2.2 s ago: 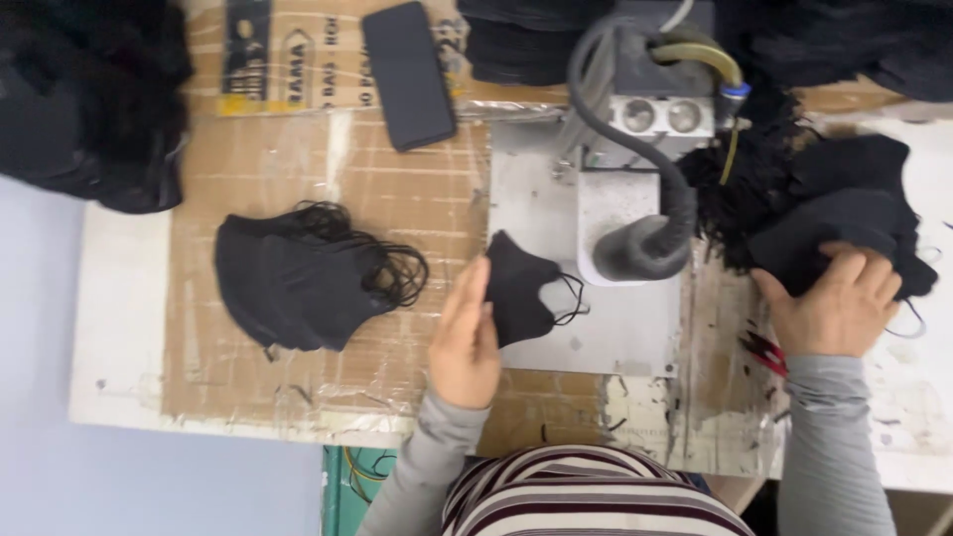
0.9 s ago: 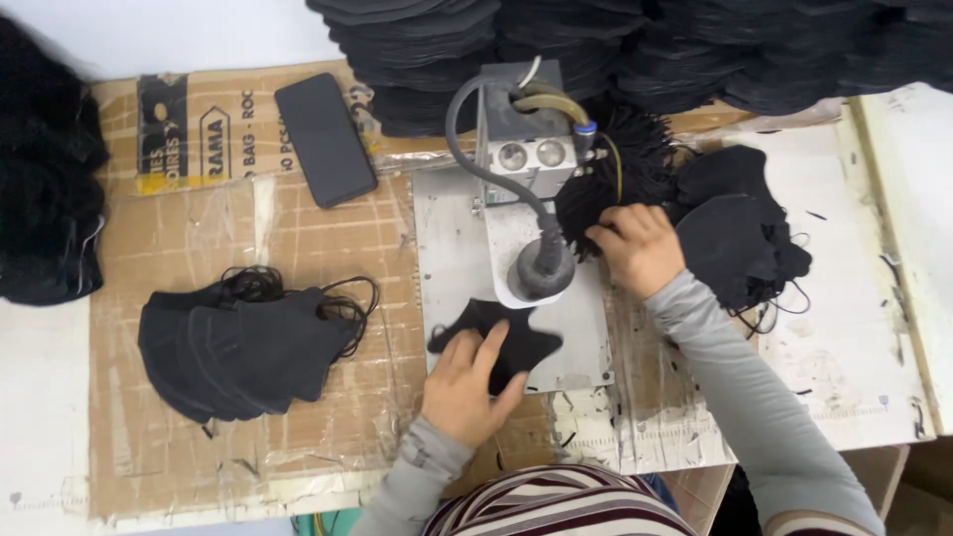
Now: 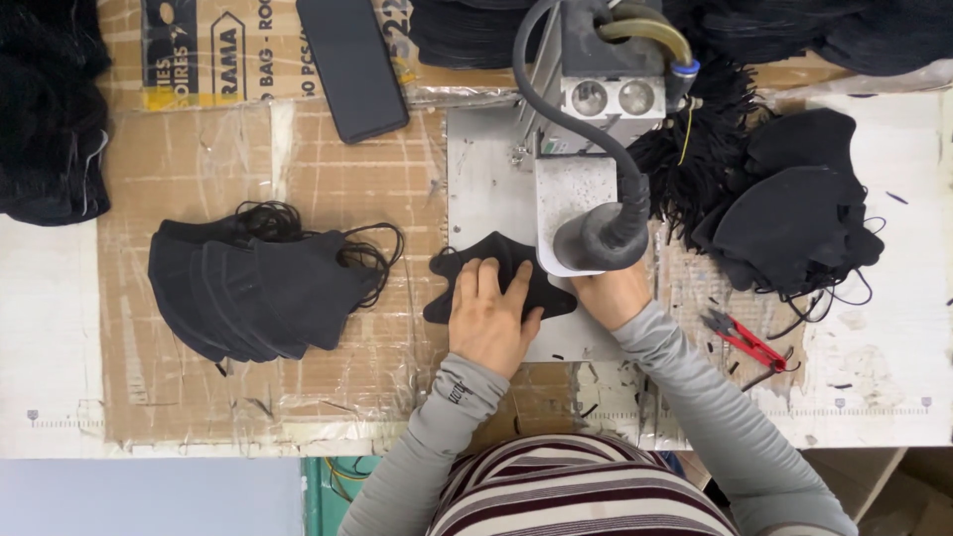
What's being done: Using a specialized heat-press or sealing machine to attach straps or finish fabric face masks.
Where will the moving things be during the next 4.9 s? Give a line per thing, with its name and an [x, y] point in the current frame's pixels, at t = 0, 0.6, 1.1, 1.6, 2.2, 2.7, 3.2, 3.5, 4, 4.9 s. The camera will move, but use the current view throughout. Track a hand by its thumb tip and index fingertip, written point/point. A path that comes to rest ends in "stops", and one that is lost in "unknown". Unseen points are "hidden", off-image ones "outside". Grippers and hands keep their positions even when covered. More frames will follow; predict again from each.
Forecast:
black fabric face mask: [499, 283] [496, 279] [489, 252] [487, 247] [486, 239] [488, 239] [490, 251] [383, 288] [321, 299] [295, 302]
black elastic ear strap: hidden hidden hidden hidden hidden hidden hidden [461, 270] [367, 239] [391, 273]
left hand: [537, 312]/[527, 263] [534, 305]/[521, 255] [525, 277]/[508, 228] [524, 273]/[506, 223] [526, 268]/[507, 217] [528, 268]/[505, 218] [515, 274]/[496, 229] [369, 313]/[354, 274] [355, 340]/[267, 284] [261, 318]/[233, 293]
right hand: [570, 263]/[570, 243] [578, 266]/[582, 243] [579, 275]/[582, 255] [583, 271]/[587, 243] [598, 261]/[592, 244] [594, 261]/[594, 241] [629, 258]/[635, 231] [720, 265]/[764, 231] [726, 265]/[754, 252] [426, 259]/[411, 235]

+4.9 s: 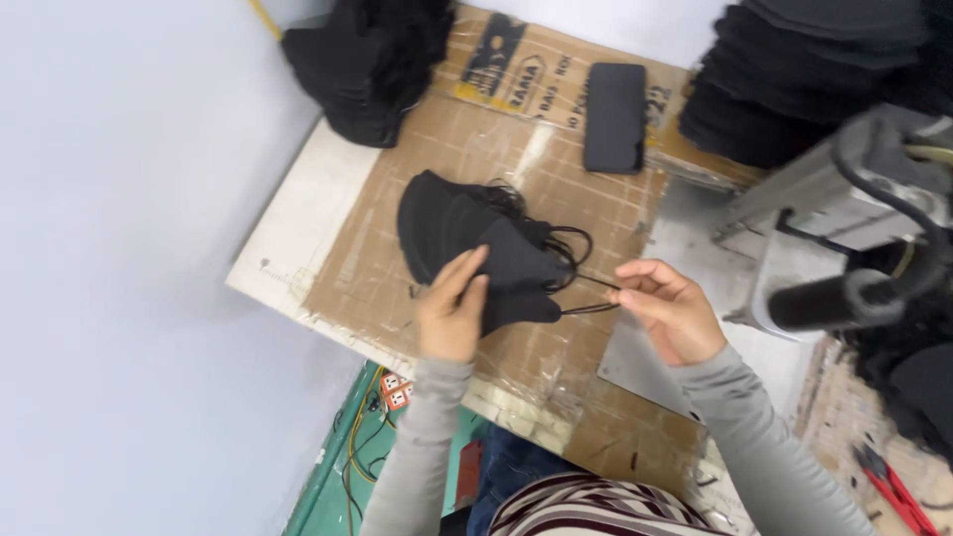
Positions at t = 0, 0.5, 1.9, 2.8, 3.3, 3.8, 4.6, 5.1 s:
stack of black masks with ear loops: [462, 231] [482, 231] [491, 238] hidden hidden hidden hidden hidden
black fabric face mask: outside outside outside outside outside [935, 409] [713, 389] [671, 351]
left hand: [482, 279]/[478, 250] [487, 240]/[413, 202] [462, 261]/[443, 219] [519, 136]/[499, 126] unknown
right hand: [627, 298]/[619, 274] [495, 283]/[496, 222] [522, 292]/[531, 204] outside outside [888, 447]/[925, 436] [818, 407]/[821, 398] [838, 328]/[841, 317]

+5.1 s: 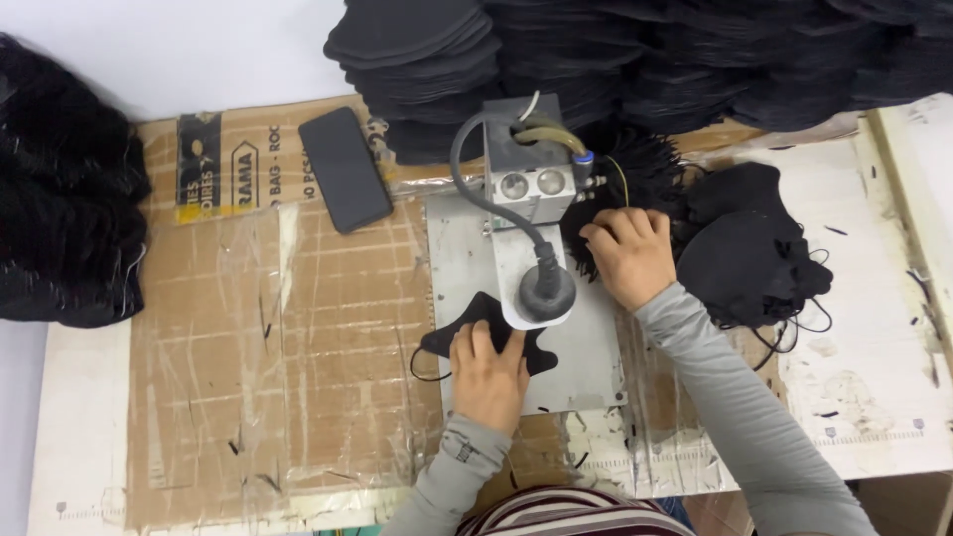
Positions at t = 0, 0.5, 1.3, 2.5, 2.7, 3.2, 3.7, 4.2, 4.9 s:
black fabric face mask: [488, 337] [485, 338] [481, 334] [473, 302] [471, 306] [366, 354] [332, 370] [341, 371] [341, 371]
black fabric face mask: [737, 261] [737, 261] [737, 261] [737, 261] [737, 261] [743, 269] [723, 258] [739, 254] [573, 369]
black elastic ear strap: [587, 246] hidden hidden hidden hidden [427, 344] [396, 360] [403, 350] [403, 350]
left hand: [523, 362]/[516, 326] [527, 365]/[510, 321] [521, 364]/[506, 317] [515, 330]/[492, 282] [512, 336]/[483, 281] [362, 372]/[341, 334] [329, 388]/[289, 358] [421, 376]/[406, 350] [534, 406]/[537, 391]
right hand: [594, 244]/[590, 234] [574, 317]/[574, 296] [557, 319]/[557, 304] [552, 319]/[551, 305] [606, 318]/[609, 302] [735, 319]/[755, 298] [707, 302]/[722, 277] [734, 293]/[732, 287] [631, 375]/[634, 365]

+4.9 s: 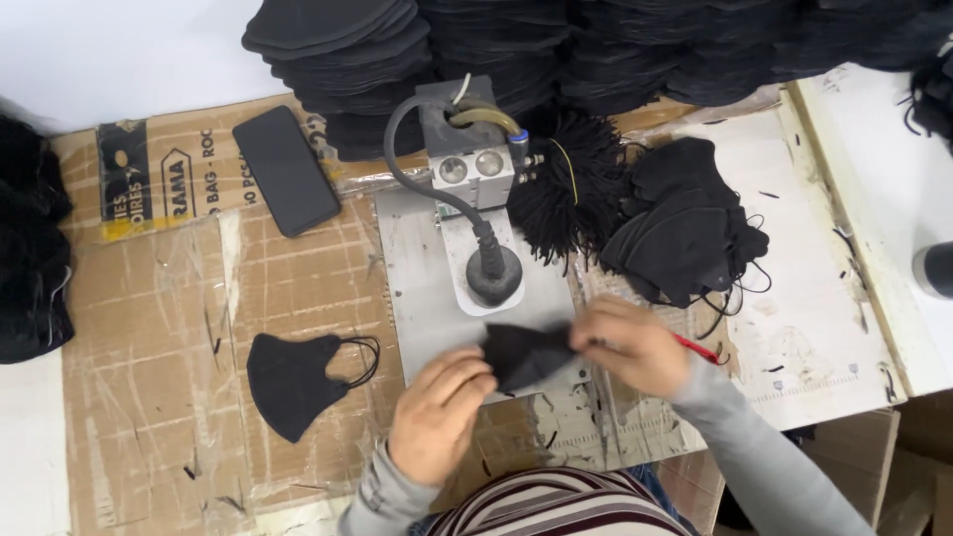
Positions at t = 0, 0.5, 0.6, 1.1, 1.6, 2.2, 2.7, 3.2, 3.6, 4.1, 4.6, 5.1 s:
black fabric face mask: [527, 356] [451, 356] [447, 346] [438, 342] [435, 334] [426, 305] [423, 300] [424, 303] [355, 362] [296, 379] stops
black fabric face mask: [675, 246] [675, 246] [675, 246] [675, 246] [675, 246] [675, 246] [675, 246] [675, 246] [675, 267] [664, 319] [520, 398] [524, 385]
black elastic ear strap: hidden [549, 304] [550, 323] hidden hidden hidden hidden hidden [435, 345] hidden hidden hidden
left hand: [491, 396]/[493, 380] [482, 368]/[464, 355] [475, 358]/[465, 344] [494, 366]/[471, 318] [490, 358]/[466, 312] [478, 328]/[450, 282] [479, 322]/[449, 276] [479, 326]/[443, 279] [365, 384]/[334, 343] [361, 401]/[334, 377] [531, 436]/[511, 395] [509, 420]/[503, 399]
right hand: [586, 356]/[587, 346] [550, 330]/[547, 318] [547, 332]/[543, 320] [517, 316]/[517, 304] [515, 310]/[514, 297] [527, 328]/[520, 313] [517, 312]/[516, 292] [575, 299]/[588, 271] [666, 306]/[686, 285] [641, 331]/[643, 327] [530, 411]/[528, 406] [524, 425]/[533, 410]

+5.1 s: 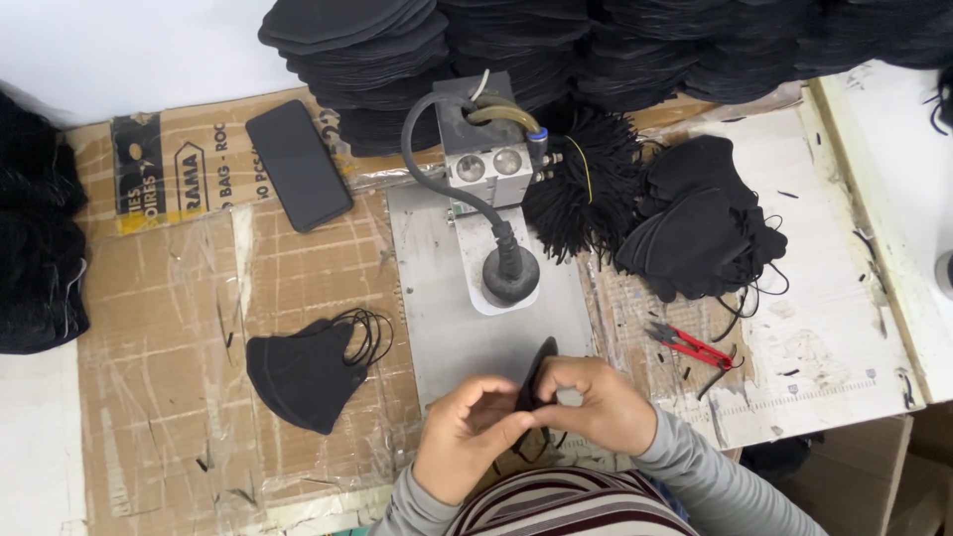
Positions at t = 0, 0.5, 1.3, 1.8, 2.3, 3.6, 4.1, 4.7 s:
black fabric face mask: [536, 380] [495, 354] [456, 330] [453, 328] [443, 309] [443, 299] [442, 326] [389, 372]
black elastic ear strap: hidden hidden hidden hidden [537, 344] hidden [509, 339] [435, 369]
left hand: [519, 414]/[514, 393] [485, 405]/[488, 382] [507, 354]/[486, 311] [504, 350]/[481, 304] [496, 329]/[470, 285] [501, 321]/[465, 272] [448, 350]/[426, 308] [360, 394]/[352, 355]
right hand: [534, 420]/[543, 405] [569, 283]/[553, 272] [537, 312]/[535, 295] [525, 306]/[525, 292] [549, 338]/[536, 319] [544, 311]/[541, 297] [743, 376]/[757, 362] [666, 329]/[671, 294]

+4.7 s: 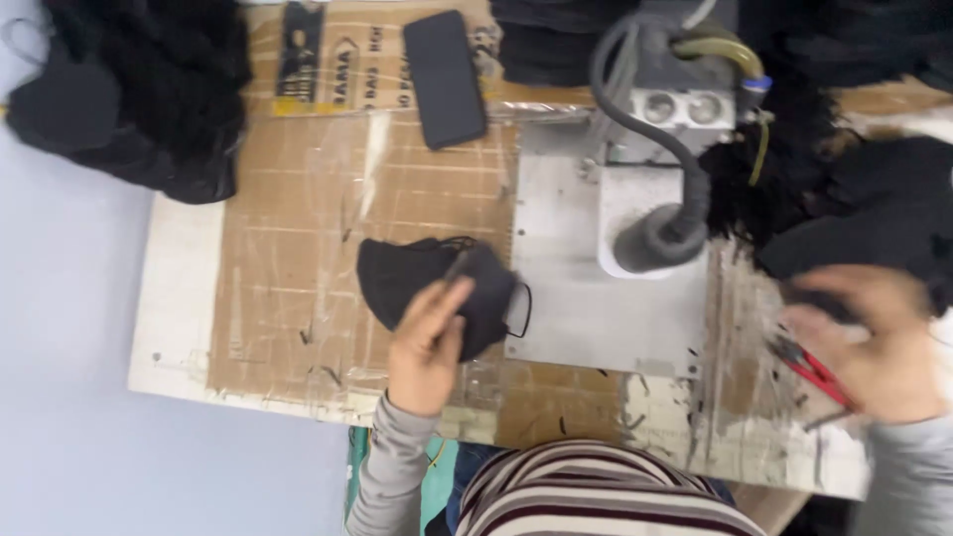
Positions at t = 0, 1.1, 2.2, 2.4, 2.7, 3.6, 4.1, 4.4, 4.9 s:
black fabric face mask: [476, 302] [390, 295] [410, 296] stops
black fabric face mask: hidden [845, 235] [595, 308] [559, 285] [557, 278] [551, 267] [545, 241] stops
small bunch of black masks: [841, 253] [818, 253] [779, 293] stops
black elastic ear strap: hidden hidden hidden [680, 241] hidden hidden [649, 313] hidden hidden
left hand: [444, 317]/[446, 277] [386, 316]/[374, 298] [578, 350]/[575, 311] [584, 315]/[574, 278] [595, 317]/[586, 266] [590, 309]/[579, 256] [590, 280]/[572, 228] stops
right hand: [781, 325]/[801, 287] [809, 282]/[843, 254] [685, 219]/[687, 207] [689, 239]/[693, 232] [639, 285]/[638, 265] [633, 268]/[629, 257] [658, 311]/[644, 301] [631, 283]/[635, 264] [636, 279]/[636, 264]

